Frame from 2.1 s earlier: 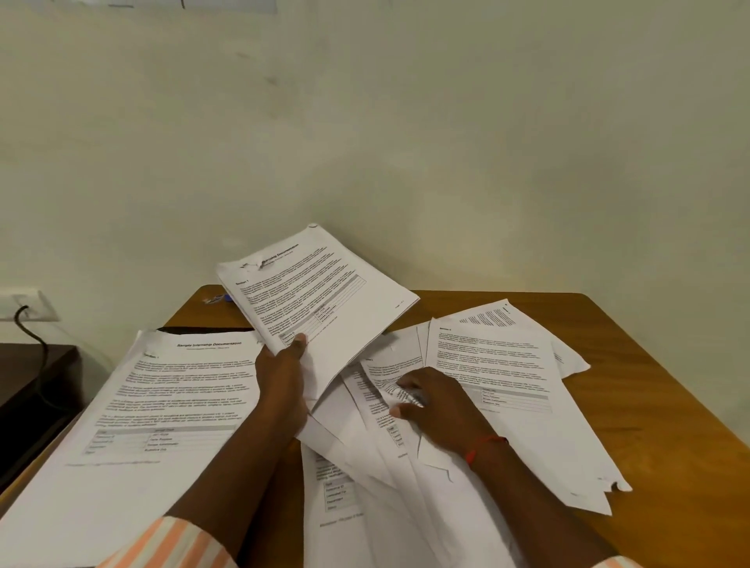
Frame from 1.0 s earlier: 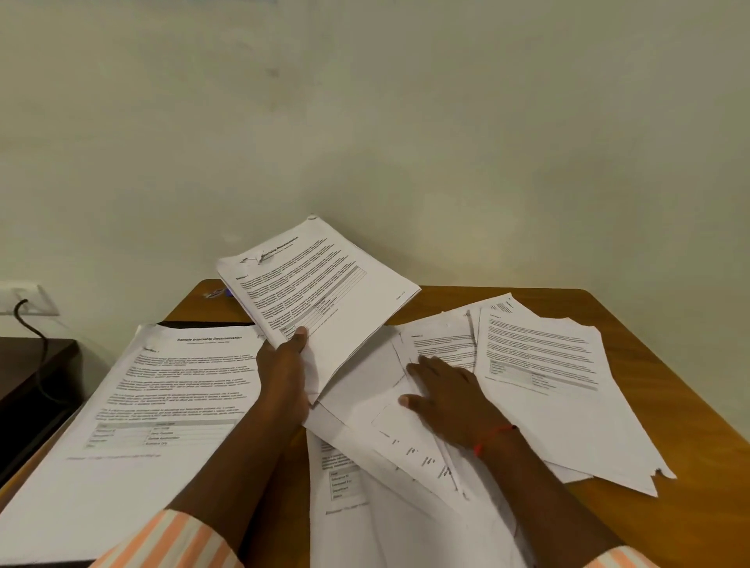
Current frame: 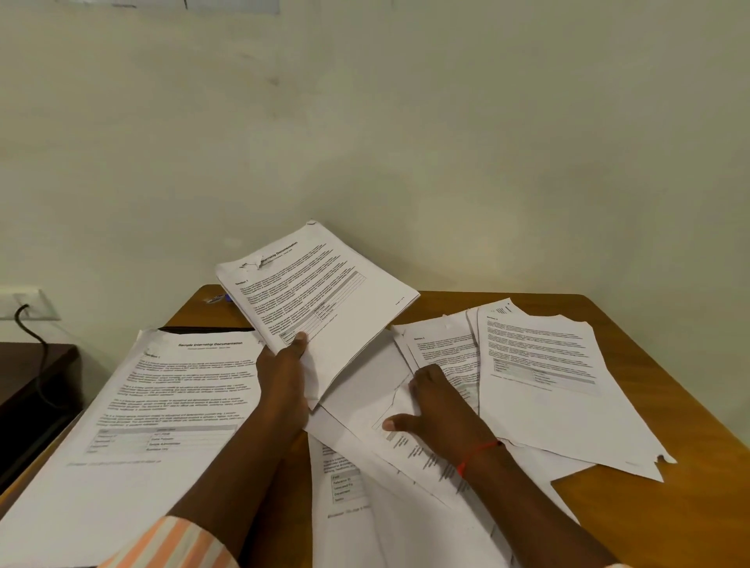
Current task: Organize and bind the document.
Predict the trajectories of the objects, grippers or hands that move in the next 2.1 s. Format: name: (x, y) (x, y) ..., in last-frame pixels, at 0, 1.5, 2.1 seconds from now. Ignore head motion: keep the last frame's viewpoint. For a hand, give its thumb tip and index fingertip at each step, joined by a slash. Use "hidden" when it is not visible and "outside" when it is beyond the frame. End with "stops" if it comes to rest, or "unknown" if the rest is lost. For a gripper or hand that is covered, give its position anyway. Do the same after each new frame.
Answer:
stack of printed pages with torn cover sheet: (316, 302) (292, 308) (296, 308)
printed sheet with text and table: hidden (382, 389) (405, 352)
right hand: (383, 422)/(410, 394) (345, 488)/(349, 472) (416, 383)/(408, 373)

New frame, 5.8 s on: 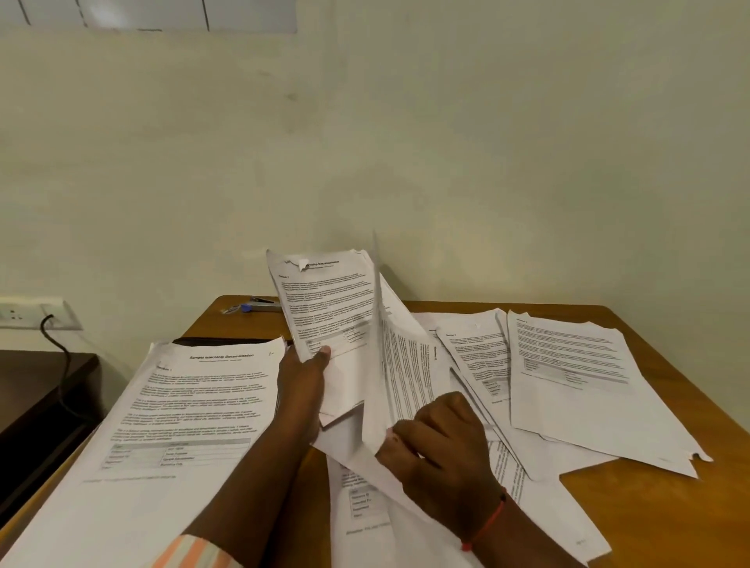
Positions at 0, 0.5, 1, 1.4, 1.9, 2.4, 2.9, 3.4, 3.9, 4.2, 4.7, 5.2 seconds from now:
stack of printed pages with torn cover sheet: (336, 326) (329, 326) (321, 294) (272, 296) (413, 359) (412, 356) (421, 345) (432, 339) (424, 345) (422, 345) (434, 338) (423, 345)
printed sheet with text and table: (398, 363) (364, 315) (399, 340) (465, 313) (350, 288) (335, 293) (320, 283) (312, 282) (327, 283) (319, 281) stops
left hand: (327, 343)/(318, 334) (326, 342)/(314, 330) (344, 339)/(329, 338) (271, 333)/(243, 325) (371, 357)/(366, 346) (372, 355)/(364, 342) (345, 336)/(346, 332) (333, 331)/(336, 325) (333, 331)/(351, 330) (340, 334)/(341, 334) (332, 328)/(329, 340) (334, 330)/(339, 325)
right hand: (389, 422)/(382, 433) (412, 391)/(400, 385) (449, 376)/(470, 357) (519, 363)/(528, 354) (467, 369)/(476, 351) (471, 355)/(471, 349) (470, 365)/(473, 339) (478, 361)/(485, 337) (467, 365)/(465, 347) (466, 365)/(464, 346) (475, 361)/(477, 342) (468, 366)/(468, 348)

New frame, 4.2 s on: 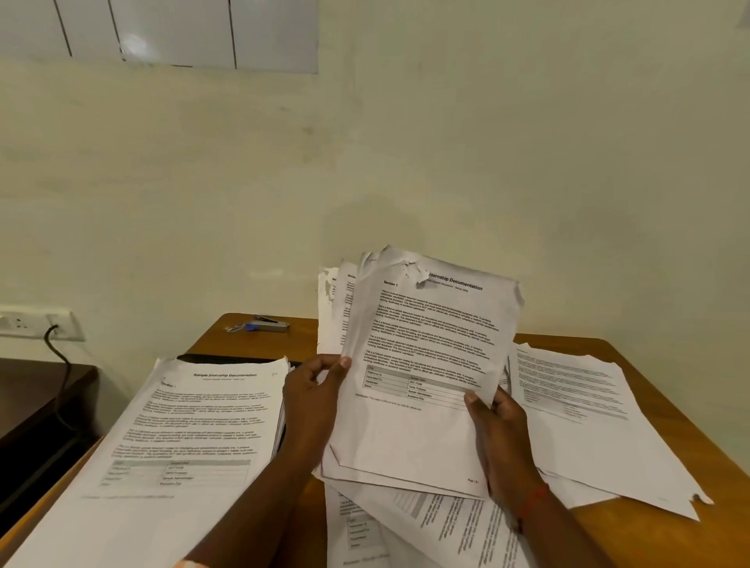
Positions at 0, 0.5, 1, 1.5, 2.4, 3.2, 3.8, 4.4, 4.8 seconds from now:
stack of printed pages with torn cover sheet: (424, 372) (437, 365) (425, 372) (438, 366) (407, 353) (416, 354) (430, 351) (417, 347) (419, 341)
left hand: (344, 358)/(346, 358) (338, 352)/(333, 363) (340, 354)/(344, 349) (340, 357)/(345, 354) (339, 355)/(329, 331) (358, 359)/(337, 349) (364, 360)/(349, 337) (363, 363)/(353, 348) (358, 366)/(350, 360)

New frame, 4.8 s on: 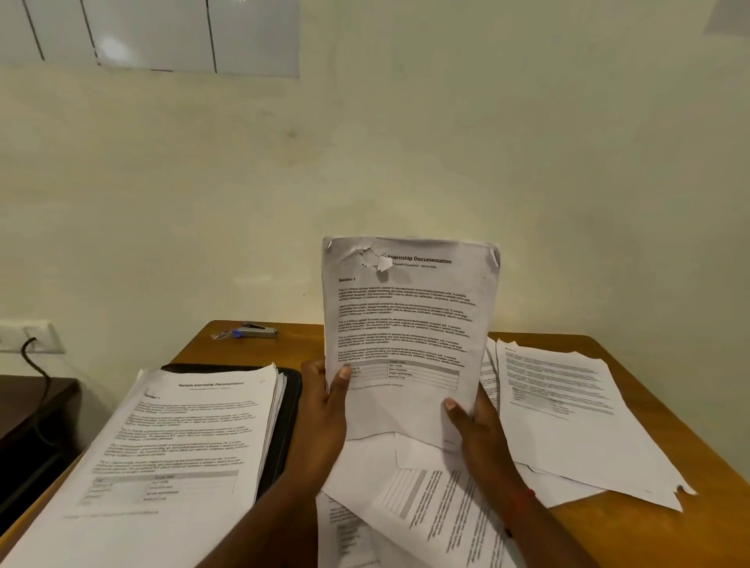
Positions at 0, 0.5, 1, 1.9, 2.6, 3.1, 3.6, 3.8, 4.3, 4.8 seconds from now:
stack of printed pages with torn cover sheet: (407, 342) (402, 338) (404, 341) (385, 426) (405, 461) (404, 462) (397, 465) (381, 461) (332, 468) (326, 476)
left hand: (346, 369)/(338, 363) (353, 372)/(339, 361) (351, 379)/(342, 365) (312, 368)/(320, 364) (336, 373)/(338, 368) (324, 358)/(326, 365) (321, 361)/(329, 367) (308, 349)/(315, 362) (262, 373)/(269, 385) (256, 377)/(261, 394)
right hand: (448, 404)/(454, 373) (443, 406)/(449, 375) (438, 411)/(444, 381) (446, 459)/(424, 428) (439, 412)/(431, 387) (438, 414)/(430, 388) (434, 419)/(427, 394) (431, 390)/(423, 380) (365, 328)/(356, 335) (258, 340)/(267, 328)

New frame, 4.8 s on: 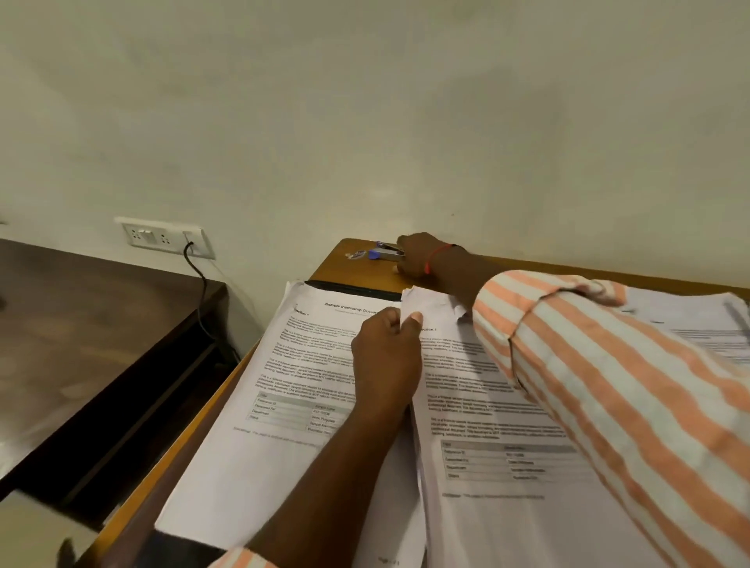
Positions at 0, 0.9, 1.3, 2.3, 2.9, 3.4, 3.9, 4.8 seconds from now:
stack of printed pages with torn cover sheet: (504, 445) (570, 466) (625, 478) (619, 478) (612, 484) (608, 487) (575, 485) (627, 462)
blue and silver stapler: (387, 252) (610, 267) (718, 318) outside (737, 326) (638, 279) (424, 280) (398, 266)
left hand: (412, 309)/(417, 329) (482, 313)/(488, 323) (554, 330)/(538, 326) (524, 306)/(517, 318) (580, 336)/(531, 311) (533, 357)/(516, 333) (501, 345)/(463, 325) (533, 320)/(514, 305)
right hand: (394, 265)/(401, 252) (632, 286)/(618, 284) (745, 351)/(708, 341) outside outside (674, 299)/(666, 279) (444, 282)/(443, 282) (698, 376)/(659, 381)

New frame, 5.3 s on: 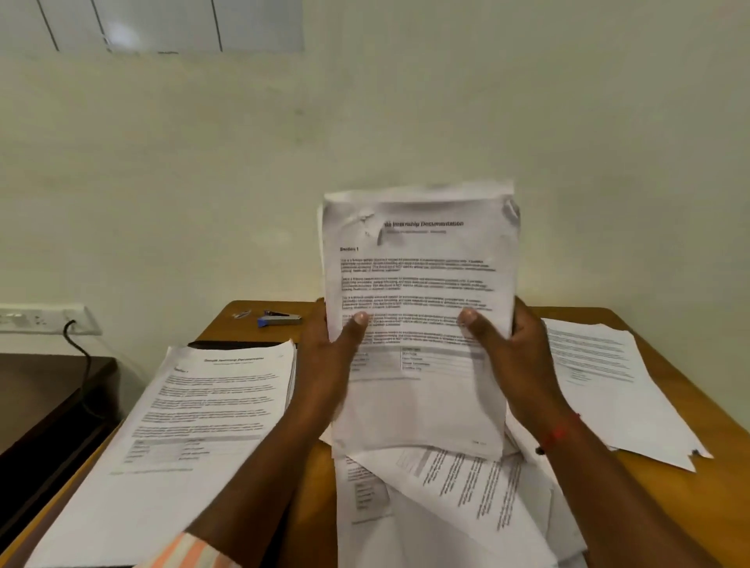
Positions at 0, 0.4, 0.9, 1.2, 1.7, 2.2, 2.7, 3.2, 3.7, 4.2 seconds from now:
stack of printed pages with torn cover sheet: (420, 322) (415, 346) (383, 376) (389, 378) (380, 381) (379, 383) (379, 382) (381, 371) (417, 376) (432, 328)
printed sheet with text and table: (609, 386) (609, 386) (599, 383) (557, 387) (515, 386) (500, 389) (504, 353) (507, 349) (500, 404) hidden
left hand: (365, 308)/(352, 295) (370, 343)/(360, 328) (344, 353)/(339, 344) (346, 357)/(342, 349) (338, 358)/(328, 352) (337, 359)/(329, 355) (340, 357)/(332, 353) (338, 350)/(331, 342) (367, 358)/(360, 343) (369, 337)/(355, 316)
right hand: (464, 312)/(470, 291) (447, 379)/(455, 353) (488, 392)/(517, 384) (496, 398)/(490, 384) (439, 436)/(457, 446) (507, 389)/(545, 378) (544, 372)/(543, 358) (543, 371)/(542, 357) (471, 378)/(460, 369) (487, 357)/(500, 328)

